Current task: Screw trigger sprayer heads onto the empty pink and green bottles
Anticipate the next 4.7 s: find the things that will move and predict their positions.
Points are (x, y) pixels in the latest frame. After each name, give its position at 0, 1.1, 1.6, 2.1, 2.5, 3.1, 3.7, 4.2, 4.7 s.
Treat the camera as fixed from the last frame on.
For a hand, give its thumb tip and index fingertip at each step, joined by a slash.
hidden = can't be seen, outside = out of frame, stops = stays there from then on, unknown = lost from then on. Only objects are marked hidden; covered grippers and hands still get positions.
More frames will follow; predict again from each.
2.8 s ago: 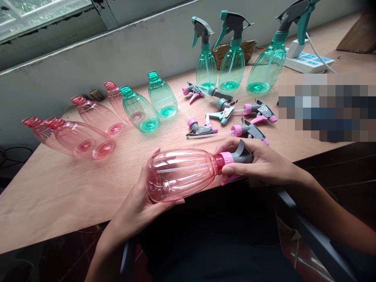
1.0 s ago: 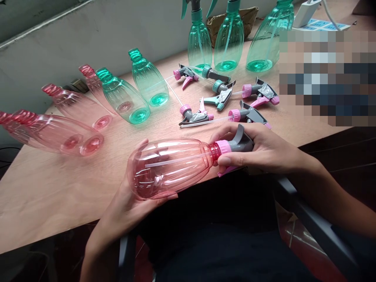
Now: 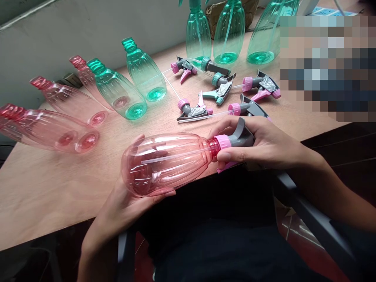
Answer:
pink plastic bottle: (168, 164) (165, 162) (165, 162) (165, 162) (165, 162) (168, 162) (176, 167) (175, 165) (179, 157)

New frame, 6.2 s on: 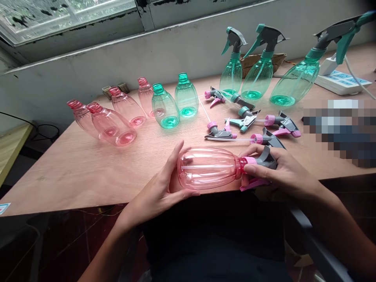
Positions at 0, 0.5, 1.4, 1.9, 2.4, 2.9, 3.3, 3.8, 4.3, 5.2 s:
pink plastic bottle: (209, 168) (209, 171) (208, 172) (209, 173) (209, 173) stops
left hand: (198, 196)/(184, 141) (198, 197)/(178, 139) (195, 195)/(182, 143) (199, 200)/(186, 144) (199, 200)/(186, 143) (201, 214)/(186, 144) (195, 202)/(186, 145) (197, 202)/(185, 145) (196, 204)/(188, 148) (195, 204)/(188, 149)
right hand: (241, 172)/(242, 164) (240, 179)/(242, 168) (240, 179)/(240, 167) (240, 177)/(239, 165) (240, 177)/(239, 166) (239, 179)/(238, 167) (240, 181)/(238, 167) (241, 181)/(238, 167) (241, 180)/(236, 167) (243, 181)/(234, 165)

